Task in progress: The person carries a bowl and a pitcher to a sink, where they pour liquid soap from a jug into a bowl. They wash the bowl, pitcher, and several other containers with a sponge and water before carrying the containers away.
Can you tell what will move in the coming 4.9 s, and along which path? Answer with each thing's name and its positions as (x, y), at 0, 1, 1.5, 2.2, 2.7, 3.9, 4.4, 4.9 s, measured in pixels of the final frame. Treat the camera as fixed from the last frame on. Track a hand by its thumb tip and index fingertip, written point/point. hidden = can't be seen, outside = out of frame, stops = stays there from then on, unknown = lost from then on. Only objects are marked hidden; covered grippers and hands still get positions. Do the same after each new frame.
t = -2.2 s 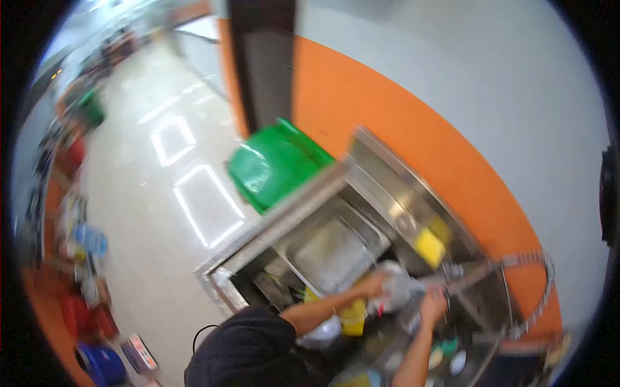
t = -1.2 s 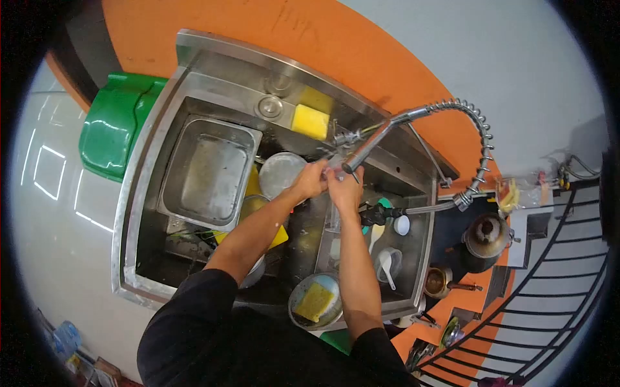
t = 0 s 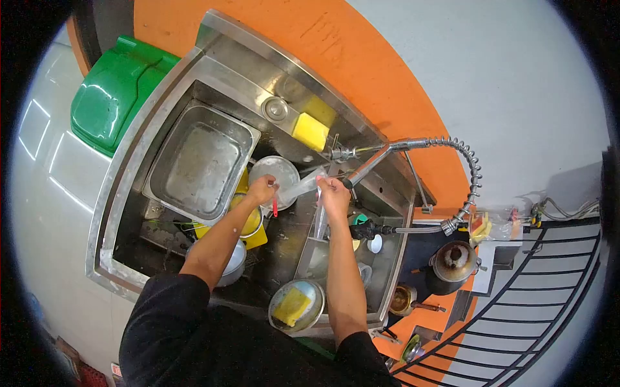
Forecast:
clear plastic measuring cylinder: (298, 189) (334, 235) (305, 195) (275, 168) (266, 178) hidden (324, 190) (319, 189)
clear plastic measuring cylinder: (321, 218) (334, 275) (319, 234) (320, 179) (317, 181) (324, 166) (349, 171) (354, 186)
left hand: (279, 185)/(272, 176) (308, 167)/(304, 170) (317, 166)/(321, 182) (284, 173)/(276, 161) (273, 184)/(267, 173) (319, 193)/(324, 179) (324, 198)/(323, 178) (331, 178)/(332, 180)
right hand: (317, 176)/(320, 185) (350, 223)/(332, 221) (319, 185)/(318, 191) (321, 172)/(328, 171) (325, 172)/(331, 172) (336, 176)/(333, 174) (365, 188)/(359, 183) (366, 198)/(361, 191)

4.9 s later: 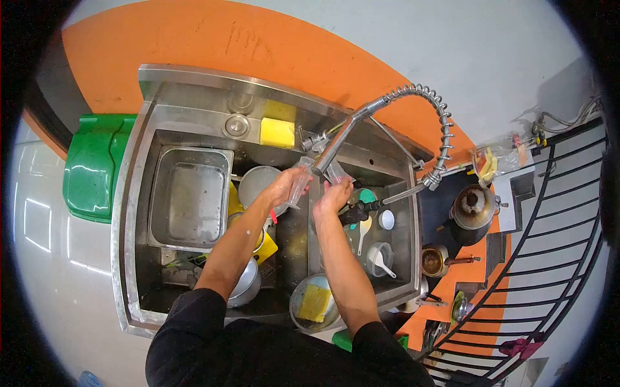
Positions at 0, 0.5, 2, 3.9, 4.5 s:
clear plastic measuring cylinder: (299, 184) (282, 176) (304, 181) hidden hidden
clear plastic measuring cylinder: (332, 169) hidden (319, 201) hidden hidden
left hand: (306, 170)/(310, 171) (291, 187)/(287, 163) (305, 186)/(305, 164) unknown
right hand: (348, 176)/(342, 172) (298, 171)/(302, 170) (328, 174)/(326, 168) unknown

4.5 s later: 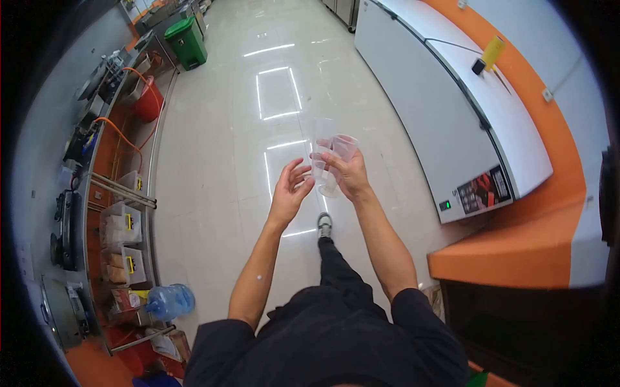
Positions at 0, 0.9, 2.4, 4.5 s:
clear plastic measuring cylinder: (321, 160) (260, 22) outside outside
clear plastic measuring cylinder: (338, 155) outside outside outside
left hand: (308, 175)/(299, 159) (262, 25)/(259, 24) outside outside
right hand: (324, 149)/(332, 132) outside outside outside

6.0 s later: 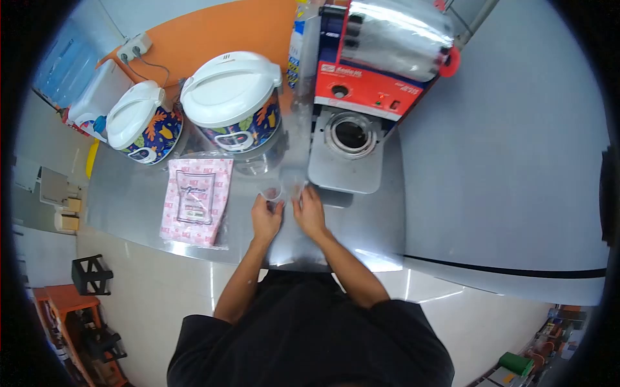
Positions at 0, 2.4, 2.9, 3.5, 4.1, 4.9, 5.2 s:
left hand: (282, 199)/(275, 189) (502, 293)/(499, 291) (535, 281)/(534, 282) (548, 282)/(547, 282) (582, 285)/(582, 284) (588, 277)/(589, 278) (589, 276)/(589, 276)
right hand: (298, 197)/(302, 182) (473, 346)/(468, 347) (524, 318)/(522, 319) (537, 312)/(535, 313) (544, 313)/(543, 314) (559, 296)/(559, 296) (561, 295)/(560, 295)

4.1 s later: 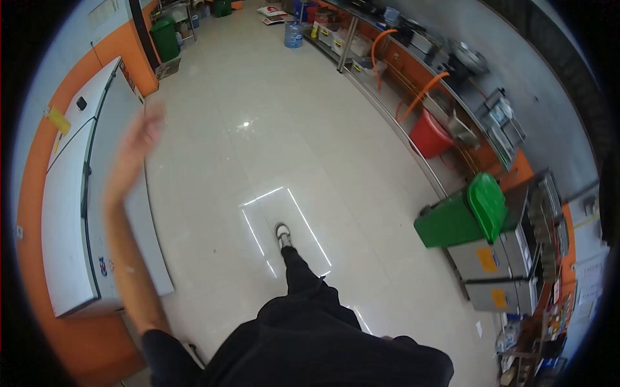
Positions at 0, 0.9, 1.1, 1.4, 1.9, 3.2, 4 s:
left hand: (156, 129)/(159, 107) outside outside outside outside outside outside
right hand: (375, 343)/(376, 342) (268, 104)/(269, 107) (264, 84)/(266, 86) (240, 27)/(240, 29) (234, 28)/(235, 30) (220, 4)/(221, 5) (177, 2)/(175, 1)

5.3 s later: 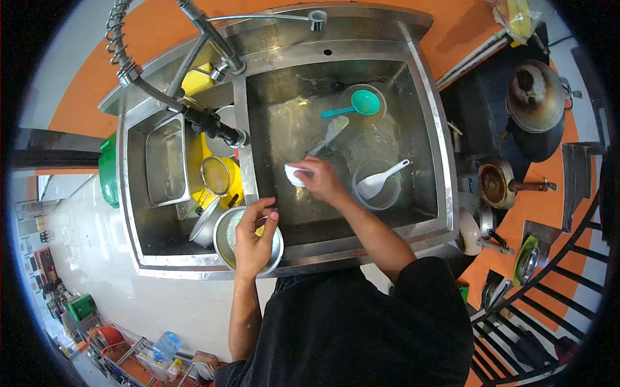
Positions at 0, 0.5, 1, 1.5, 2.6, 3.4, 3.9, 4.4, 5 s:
small white bowl: (296, 174) (316, 201) stops
white rice paddle: (379, 180) (382, 184) (401, 174) (401, 174) (397, 177) stops
clear plastic tub: (377, 185) (377, 182) (383, 144) (372, 148) (372, 148) hidden hidden hidden hidden
clear plastic pitcher: (376, 190) (376, 190) (376, 190) (374, 186) (366, 190) (364, 179) hidden hidden hidden
left hand: (274, 213)/(272, 200) (240, 248)/(240, 239) (240, 248)/(240, 240) (237, 251)/(238, 243) (224, 270)/(224, 262) (207, 284)/(206, 276) (212, 278)/(213, 272) (215, 290)/(215, 283) (203, 255)/(204, 246)
right hand: (299, 172)/(295, 163) (386, 166)/(389, 154) (406, 141)/(396, 126) (347, 197)/(356, 189) (382, 162)/(381, 167) (382, 171)/(383, 173) (338, 196)/(340, 189) (316, 193)/(314, 185) (346, 154)/(340, 157)

